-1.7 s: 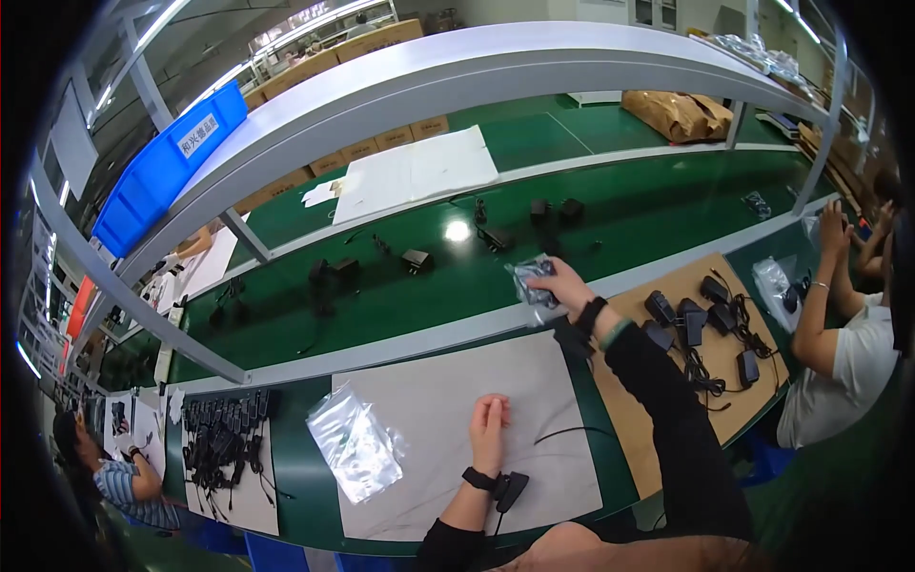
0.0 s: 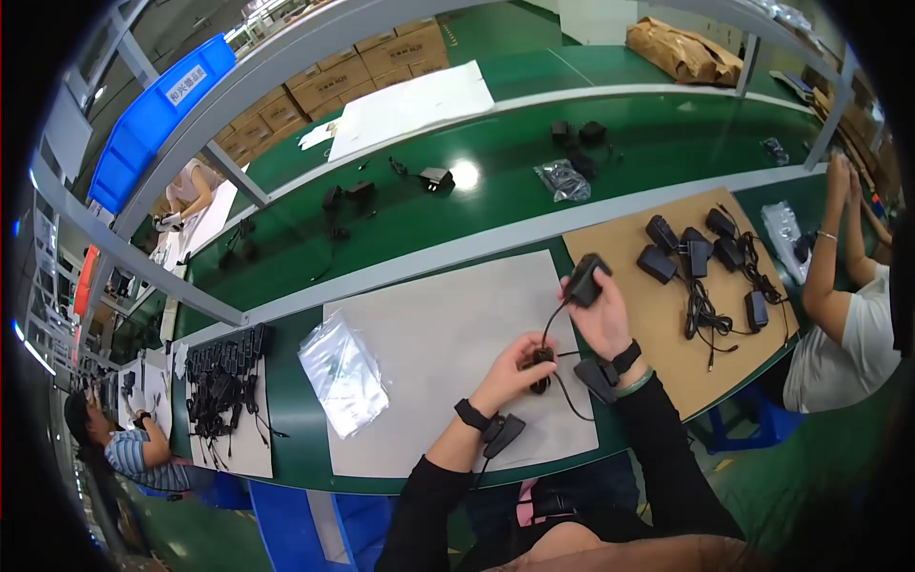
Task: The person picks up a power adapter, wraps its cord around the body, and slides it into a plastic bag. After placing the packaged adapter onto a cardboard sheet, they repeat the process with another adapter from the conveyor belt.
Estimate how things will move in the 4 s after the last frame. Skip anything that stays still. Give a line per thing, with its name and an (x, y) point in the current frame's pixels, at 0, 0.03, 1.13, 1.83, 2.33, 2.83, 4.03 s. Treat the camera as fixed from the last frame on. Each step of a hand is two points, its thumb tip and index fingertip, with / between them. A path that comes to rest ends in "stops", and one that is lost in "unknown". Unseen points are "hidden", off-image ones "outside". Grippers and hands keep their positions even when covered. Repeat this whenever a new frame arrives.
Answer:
black power adapter with cord: (586, 280) (590, 280) (523, 325) (560, 315) (553, 305) (520, 317) (529, 316)
left hand: (542, 350)/(552, 340) (537, 350)/(548, 340) (526, 344)/(495, 305) (502, 336)/(514, 314) (525, 362)/(533, 342) (512, 338)/(509, 338) (356, 407)/(346, 381)
right hand: (605, 266)/(583, 267) (609, 267)/(588, 265) (523, 336)/(532, 300) (561, 306)/(548, 287) (567, 302)/(545, 280) (531, 325)/(531, 289) (537, 315)/(526, 303)

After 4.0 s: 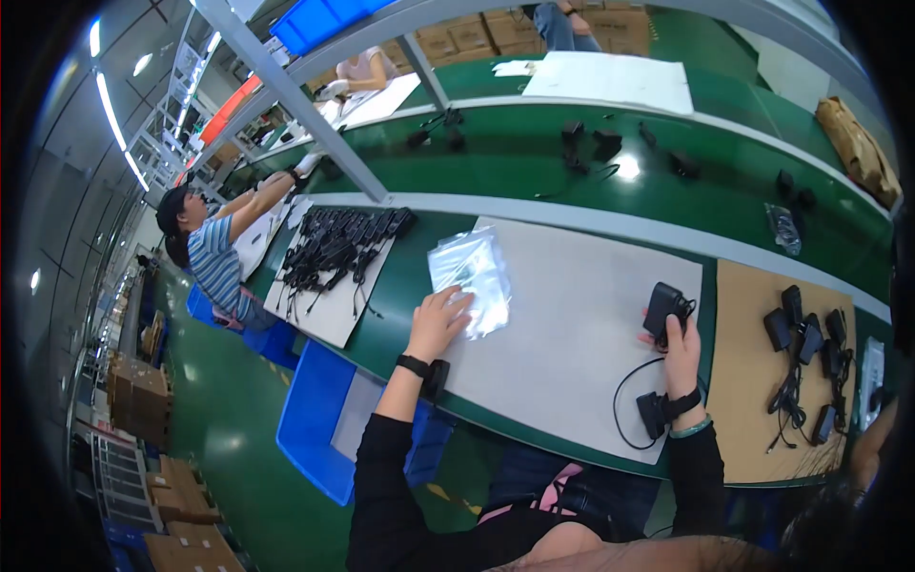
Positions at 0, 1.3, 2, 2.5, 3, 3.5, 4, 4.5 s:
black power adapter with cord: (666, 310) (640, 321) (622, 335) (614, 328) (636, 314) (615, 333) (655, 322) (650, 345)
clear plastic bag: (470, 280) (658, 294) (619, 305) (603, 279) (619, 257) (597, 271) (628, 285) (642, 298)
left hand: (463, 323)/(467, 295) (610, 286)/(626, 287) (604, 303)/(606, 300) (596, 295)/(593, 297) (583, 273)/(581, 270) (575, 269)/(587, 274) (593, 284)/(593, 280) (607, 297)/(600, 300)
right hand: (671, 315)/(664, 299) (643, 339)/(647, 298) (626, 352)/(624, 314) (621, 340)/(618, 307) (629, 329)/(636, 297) (619, 349)/(617, 317) (656, 342)/(656, 313) (659, 348)/(654, 316)

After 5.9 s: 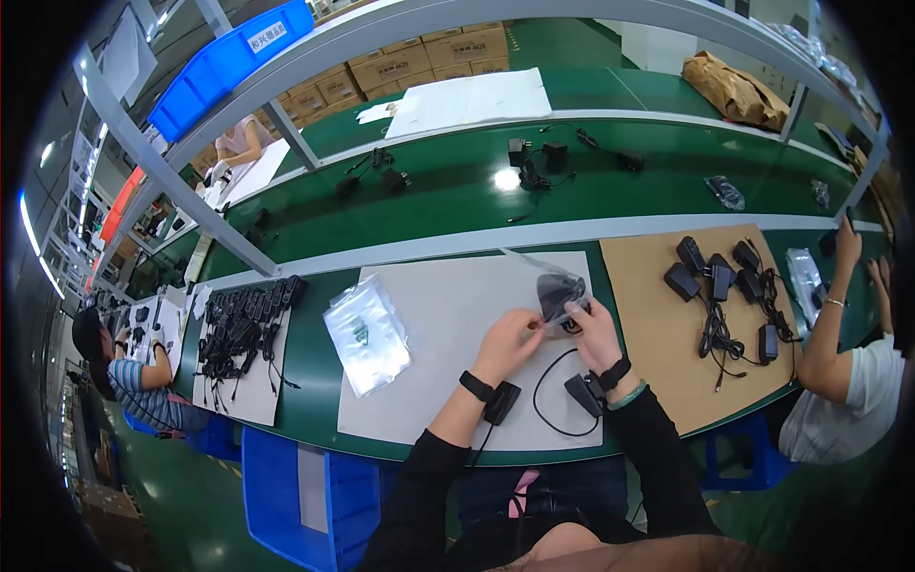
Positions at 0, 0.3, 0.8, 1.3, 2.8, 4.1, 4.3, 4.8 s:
black power adapter with cord: (560, 297) (563, 292) (557, 300) (542, 307) (486, 313) (509, 319) (516, 323) (514, 338)
clear plastic bag: (555, 289) (563, 295) (552, 303) (542, 310) (506, 311) (520, 314) (521, 319) (514, 337)
left hand: (543, 334)/(541, 326) (567, 347)/(565, 342) (540, 321)/(526, 295) (533, 328)/(524, 297) (500, 310)/(496, 298) (525, 323)/(521, 305) (528, 326)/(524, 308) (533, 345)/(533, 311)
right hand: (566, 305)/(561, 296) (573, 299)/(572, 289) (565, 311)/(564, 301) (552, 324)/(553, 302) (567, 319)/(565, 313) (607, 303)/(607, 297) (554, 334)/(558, 309) (524, 350)/(525, 324)

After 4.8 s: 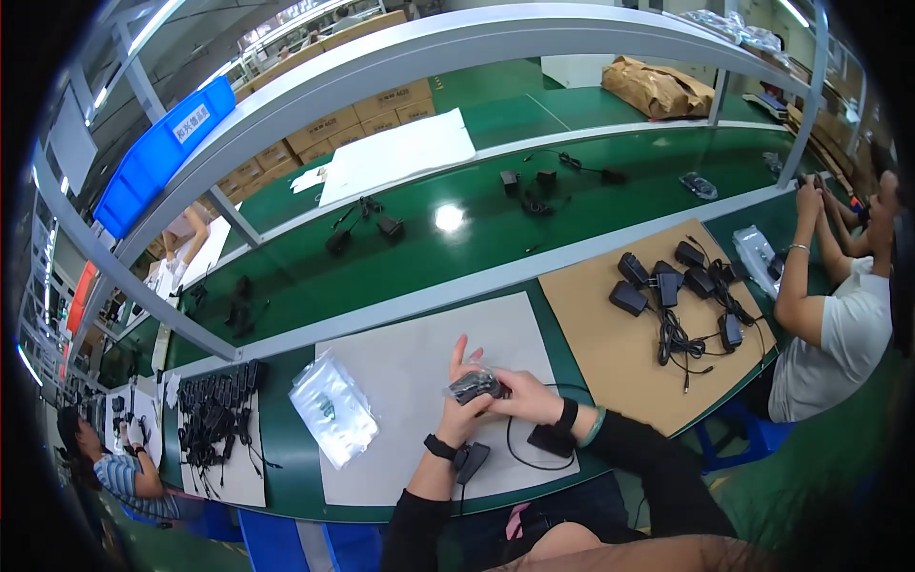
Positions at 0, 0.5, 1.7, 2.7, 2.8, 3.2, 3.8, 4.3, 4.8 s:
black power adapter with cord: (476, 386) (492, 232) hidden (544, 219) stops
clear plastic bag: (476, 385) (489, 232) hidden (544, 219) stops
black power adapter with cord: (545, 179) (545, 179) (532, 232) (531, 355) (533, 354) (518, 350) (533, 338) (517, 340) (511, 349)
left hand: (491, 396)/(486, 362) (447, 382)/(446, 379) (494, 366)/(487, 344) (504, 371)/(505, 351) (512, 373)/(513, 353) (519, 373)/(496, 340) (510, 391)/(521, 380) (506, 374)/(503, 372) (524, 381)/(519, 374)
right hand: (485, 400)/(481, 375) (483, 233)/(503, 221) (535, 268)/(530, 214) (530, 357)/(538, 340) (529, 358)/(535, 341) (518, 359)/(533, 320) (537, 342)/(531, 324) (523, 361)/(522, 321) (523, 365)/(515, 336)

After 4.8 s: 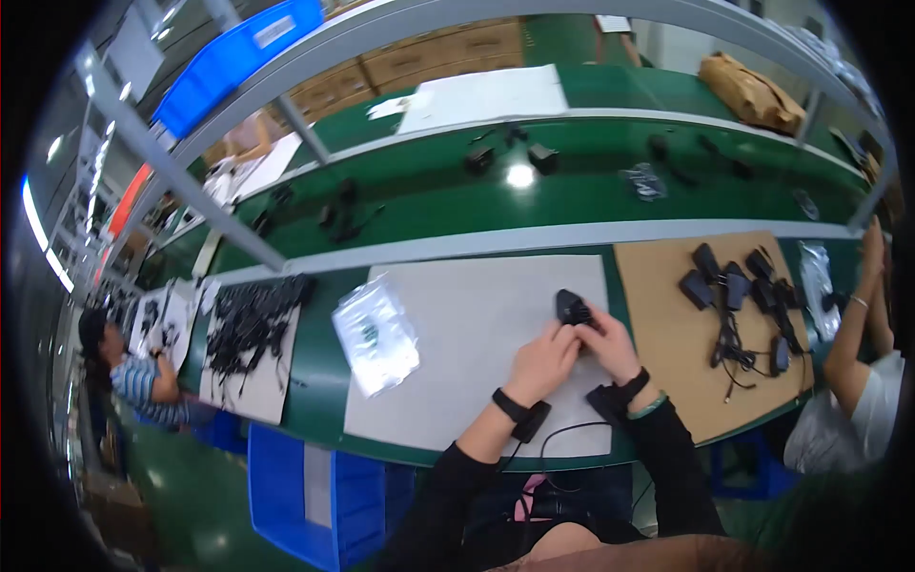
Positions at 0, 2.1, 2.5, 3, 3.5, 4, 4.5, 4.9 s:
black power adapter with cord: (573, 309) (602, 305) (578, 327) (583, 333) (580, 330) (582, 324) (584, 317) (584, 310)
clear plastic bag: hidden (556, 298) (555, 293) (564, 303) (555, 297) (570, 288) (567, 292) (582, 295)
left hand: (581, 344)/(578, 336) (538, 306)/(541, 305) (545, 319)/(534, 322) (544, 312)/(539, 311) (551, 315)/(550, 315) (556, 317)/(556, 319) (573, 329)/(571, 320) (579, 337)/(582, 329)
right hand: (583, 327)/(581, 297) (608, 309)/(598, 291) (589, 336)/(579, 308) (600, 330)/(588, 308) (591, 329)/(578, 313) (583, 329)/(584, 303) (581, 331)/(584, 294) (587, 324)/(585, 303)

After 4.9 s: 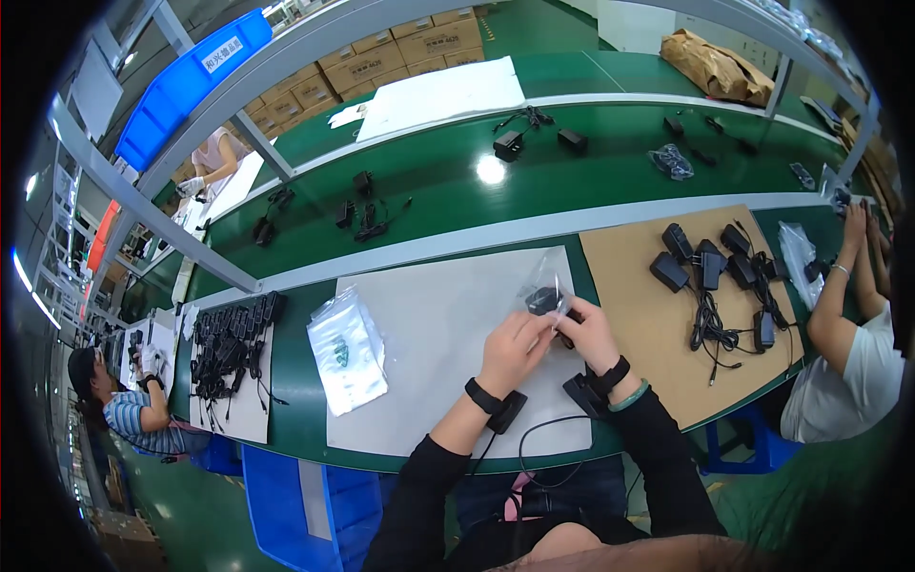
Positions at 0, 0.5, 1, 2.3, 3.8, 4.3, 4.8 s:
black power adapter with cord: (549, 305) (552, 298) (569, 291) (562, 291) (526, 318) (514, 314) (499, 316)
clear plastic bag: (545, 290) (554, 293) (568, 291) (556, 296) (541, 323) (537, 313) (525, 318)
left hand: (545, 333)/(547, 325) (536, 328)/(537, 321) (555, 342)/(559, 338) (538, 325)/(533, 300) (541, 334)/(532, 304) (534, 327)/(523, 299) (512, 320)/(507, 302)
right hand: (553, 319)/(550, 297) (562, 305)/(555, 297) (574, 301)/(571, 289) (565, 309)/(568, 286) (544, 332)/(538, 304) (547, 323)/(546, 305) (567, 316)/(562, 310)

